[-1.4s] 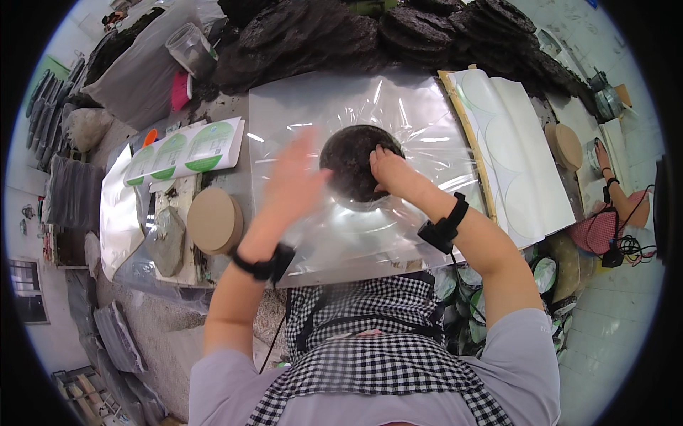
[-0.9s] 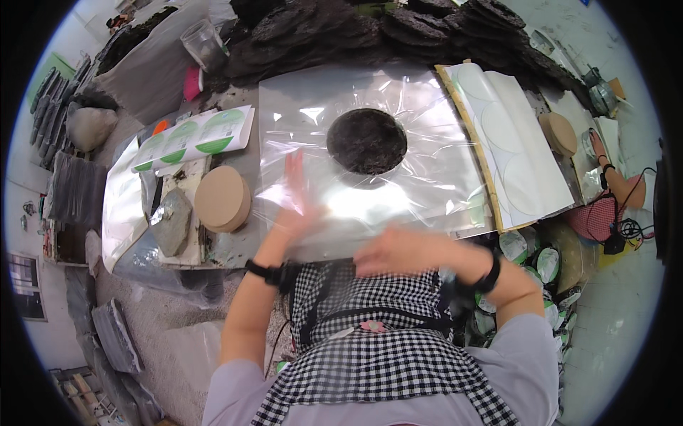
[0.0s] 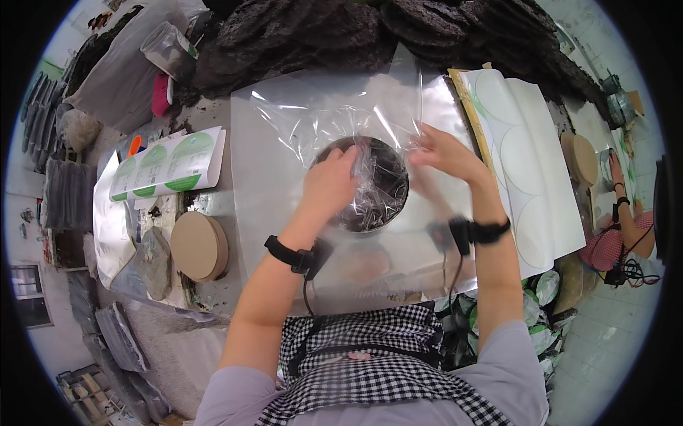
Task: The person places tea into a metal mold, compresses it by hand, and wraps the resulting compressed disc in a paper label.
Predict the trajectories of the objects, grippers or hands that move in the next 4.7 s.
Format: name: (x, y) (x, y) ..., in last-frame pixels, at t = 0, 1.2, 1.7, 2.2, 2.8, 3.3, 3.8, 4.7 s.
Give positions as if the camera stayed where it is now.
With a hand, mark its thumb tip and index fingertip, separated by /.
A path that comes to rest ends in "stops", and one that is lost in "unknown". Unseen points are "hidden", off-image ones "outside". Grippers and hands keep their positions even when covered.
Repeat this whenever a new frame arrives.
clear plastic wrapping film: (361, 154) (364, 167) (361, 188) (359, 185) (358, 190) (364, 189) (363, 188) (372, 181)
round green and white label: hidden hidden hidden (488, 100) (481, 100) (495, 96) (489, 99) (404, 121)
white label backing sheet: (519, 168) (519, 168) (510, 176) (549, 168) stops
left hand: (356, 179)/(354, 153) (348, 186)/(357, 168) (347, 194)/(358, 178) (346, 192)/(355, 176) (345, 199)/(356, 182) (349, 196)/(360, 178) (349, 194)/(359, 178) (353, 187)/(359, 170)
right hand: (411, 157)/(414, 123) (377, 202)/(369, 195) (548, 239)/(551, 231) (542, 138)/(541, 143) (496, 99)/(502, 102) (481, 112)/(480, 109) (516, 92)/(516, 100) (423, 102)/(433, 107)

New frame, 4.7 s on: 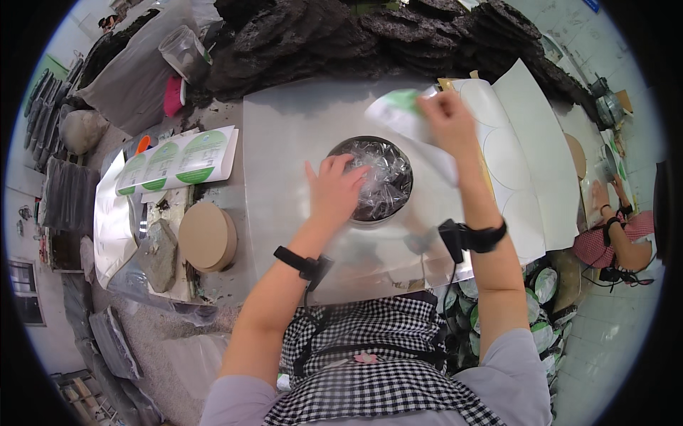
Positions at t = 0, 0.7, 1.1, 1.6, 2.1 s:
round metal ring mold: (369, 179) (369, 179) (369, 179) (367, 176) (275, 155)
round green and white label: (403, 117) (362, 172) (364, 180) (364, 176) (366, 170)
left hand: (357, 182)/(363, 167) (357, 188)/(348, 151) (340, 199)/(329, 163) (330, 175)/(325, 159) (262, 185)/(250, 182)
right hand: (419, 101)/(428, 106) (358, 166)/(359, 143) (343, 197)/(337, 164) (348, 213)/(340, 170) (387, 183)/(402, 176)

